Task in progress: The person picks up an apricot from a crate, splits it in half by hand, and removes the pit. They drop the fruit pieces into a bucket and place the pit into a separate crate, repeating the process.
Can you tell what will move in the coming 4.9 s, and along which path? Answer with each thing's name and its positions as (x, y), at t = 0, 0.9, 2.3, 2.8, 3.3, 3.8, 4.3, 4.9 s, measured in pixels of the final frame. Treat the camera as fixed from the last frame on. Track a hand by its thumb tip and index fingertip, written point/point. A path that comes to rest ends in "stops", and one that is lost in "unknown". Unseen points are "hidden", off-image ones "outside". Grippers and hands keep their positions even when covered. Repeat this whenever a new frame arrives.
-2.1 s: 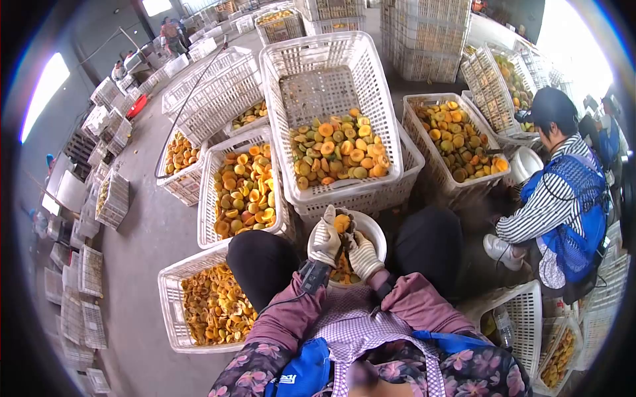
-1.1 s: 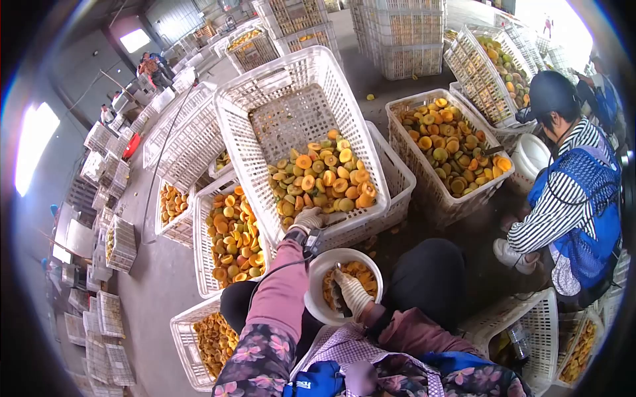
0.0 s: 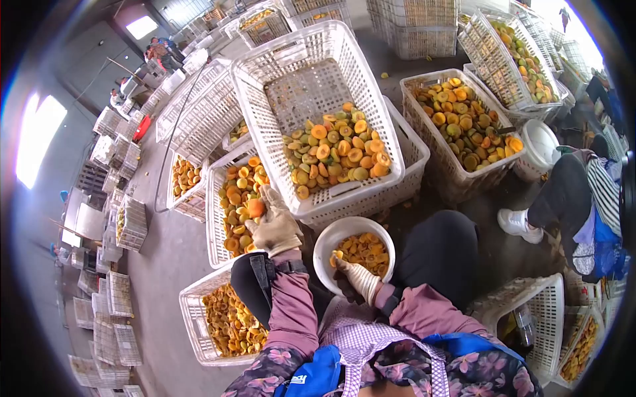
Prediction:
small pitting knife: (336, 260) (348, 250) (351, 252) (340, 263) (343, 258) (348, 244) stops
left hand: (274, 204)/(275, 198) (329, 192)/(327, 183) (334, 231)/(347, 233) (341, 232)/(351, 249) (340, 227)/(350, 233) (339, 165)/(339, 151) (340, 186)/(337, 173) (348, 181)/(342, 169)
right hand: (335, 254)/(337, 279) (347, 246)/(345, 264) (347, 252)/(353, 239) (340, 262)/(335, 273) (338, 261)/(339, 275) (348, 243)/(344, 259) (348, 249)/(342, 261) (344, 254)/(340, 259)

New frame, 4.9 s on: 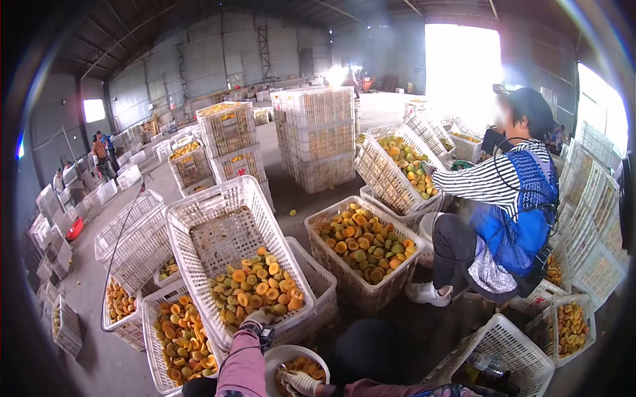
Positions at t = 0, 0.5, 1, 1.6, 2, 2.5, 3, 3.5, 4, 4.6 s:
small pitting knife: (282, 369) (285, 360) (289, 375) (290, 373) (286, 376) (285, 382) (279, 389) (287, 365) stops
apricot half with leaf: hidden (275, 346) (275, 367) (278, 367) (279, 366) (282, 370) (277, 379) hidden hidden hidden
left hand: (271, 316)/(263, 306) (277, 346)/(273, 337) (261, 359)/(270, 357) (261, 358)/(272, 360) (267, 362)/(277, 360) (274, 361)/(282, 360) (265, 360)/(278, 364) (248, 319)/(240, 306) (240, 320)/(229, 307) (252, 329)/(245, 317)
right hand: (280, 374)/(278, 379) (283, 368)/(284, 364) (286, 376)/(288, 371) (286, 375)/(288, 366) (284, 375)/(281, 381) (279, 381)/(278, 383) (274, 387)/(274, 394) (286, 365)/(286, 376) (284, 370)/(281, 376) (284, 370)/(288, 380)

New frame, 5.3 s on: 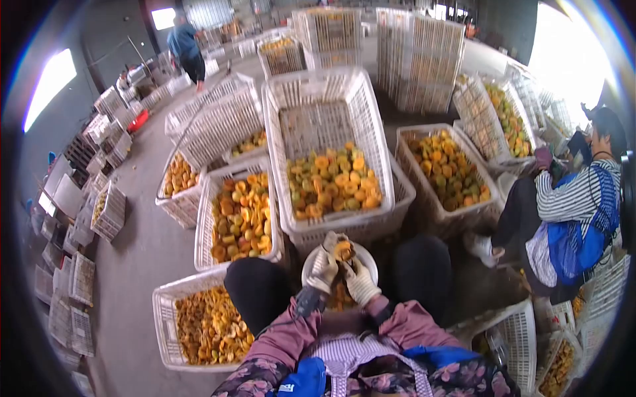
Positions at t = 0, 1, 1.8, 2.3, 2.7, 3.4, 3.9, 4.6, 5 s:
small pitting knife: (346, 263) (343, 271) (336, 275) (335, 274) (339, 273) (336, 269) (338, 266) (343, 261) (338, 265)
orange apricot half: (343, 249) (344, 260) (337, 262) (338, 259) (339, 253) hidden hidden hidden hidden
orange apricot half: hidden hidden hidden hidden hidden hidden (324, 208) (334, 250) (334, 253)
left hand: (327, 241)/(339, 242) (341, 243)/(346, 252) (340, 242)/(346, 254) (335, 237)/(343, 245) (338, 235)/(344, 239) (328, 197)/(326, 189) (311, 198)/(322, 198) (316, 232)/(331, 237) (315, 233)/(334, 242)
right hand: (342, 264)/(342, 257) (338, 271)/(335, 270) (333, 271)/(332, 284) (331, 270)/(326, 278) (337, 261)/(331, 277) (333, 274)/(326, 273) (334, 273)/(338, 264) (338, 263)/(343, 257) (334, 266)/(341, 256)

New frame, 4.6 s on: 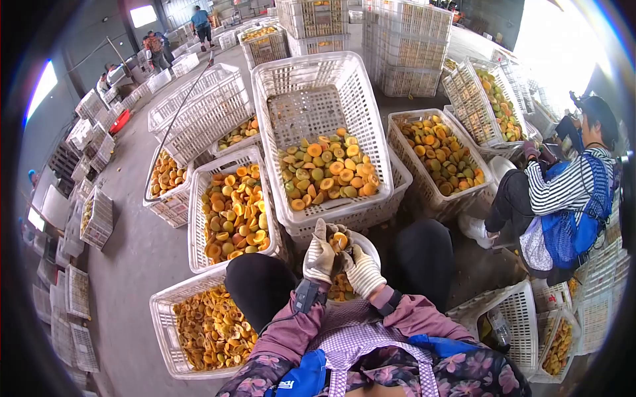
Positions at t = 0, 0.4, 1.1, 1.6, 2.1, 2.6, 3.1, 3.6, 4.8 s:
small pitting knife: (348, 252) (344, 256) (343, 260) (335, 260) (336, 266) (336, 254) (345, 244) (343, 255) hidden
orange apricot half: (339, 241) (340, 244) (340, 246) (335, 250) (336, 254) (300, 211) hidden hidden hidden
left hand: (318, 224)/(335, 228) (319, 225)/(338, 234) (322, 223)/(340, 237) (323, 223)/(331, 241) (343, 228)/(343, 248) (318, 209)/(310, 200) (319, 201)/(311, 195) (326, 228)/(340, 233) (331, 193)/(324, 185)
right hand: (343, 255)/(347, 248) (340, 258)/(345, 248) (342, 260)/(347, 253) (331, 264)/(332, 259) (330, 273)/(331, 271) (337, 253)/(334, 269) (342, 245)/(338, 255) (340, 254)/(341, 250) (347, 245)/(348, 261)

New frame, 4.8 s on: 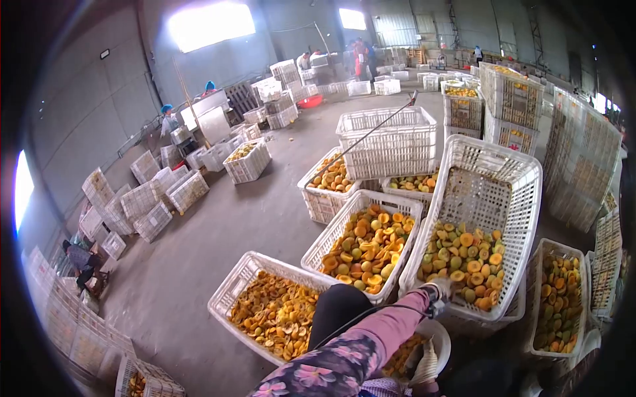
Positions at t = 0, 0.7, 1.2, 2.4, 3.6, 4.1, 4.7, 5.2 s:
small pitting knife: hidden (433, 337) (423, 349) (420, 339) (424, 346) (417, 352) (433, 338) (434, 342)
orange apricot half: hidden (440, 324) (426, 338) hidden hidden hidden hidden hidden
left hand: (455, 286)/(455, 275) (436, 319)/(443, 321) (426, 334)/(431, 329) (439, 280)/(437, 274) (429, 321)/(438, 325) (435, 332)/(436, 341) (452, 290)/(459, 280) (434, 326)/(442, 321)
right hand: (432, 338)/(421, 351) (424, 345)/(429, 335) (420, 346)/(425, 345) (423, 336)/(412, 344) (420, 344)/(423, 340) (417, 350)/(406, 359) (431, 338)/(420, 345) (440, 339)/(432, 335)

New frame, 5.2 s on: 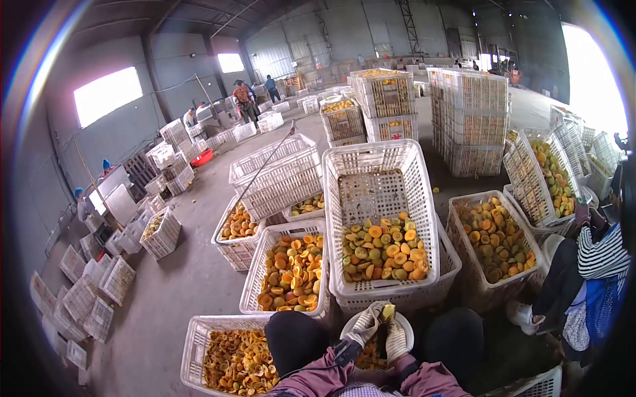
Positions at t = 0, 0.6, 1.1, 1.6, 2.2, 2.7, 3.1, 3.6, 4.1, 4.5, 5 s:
small pitting knife: (387, 324) (381, 331) (374, 336) (380, 327) (381, 321) (380, 334) (374, 340) (379, 323) (380, 326) (378, 326) (407, 308)
yellow-green apricot half: (388, 312) (374, 322) (374, 325) (322, 269) hidden hidden hidden hidden hidden hidden hidden
orange apricot half: hidden hidden hidden hidden (375, 274) (379, 323) (376, 327) hidden hidden hidden hidden
left hand: (377, 311)/(383, 304) (366, 313)/(376, 314) (368, 310)/(379, 319) (332, 269)/(345, 265) (375, 274)/(374, 268) (368, 306)/(380, 313) (373, 311)/(375, 314) (385, 273)/(383, 266) (382, 275)/(382, 267) (378, 281)/(377, 266) (389, 315)/(390, 300)
right hand: (390, 318)/(382, 319) (376, 332)/(381, 326) (371, 336)/(367, 333) (381, 325)/(374, 339) (377, 324)/(371, 330) (376, 336)/(378, 329) (371, 338)/(367, 350) (379, 324)/(372, 336) (377, 328)/(372, 338) (377, 327)/(371, 336) (399, 307)/(393, 307)

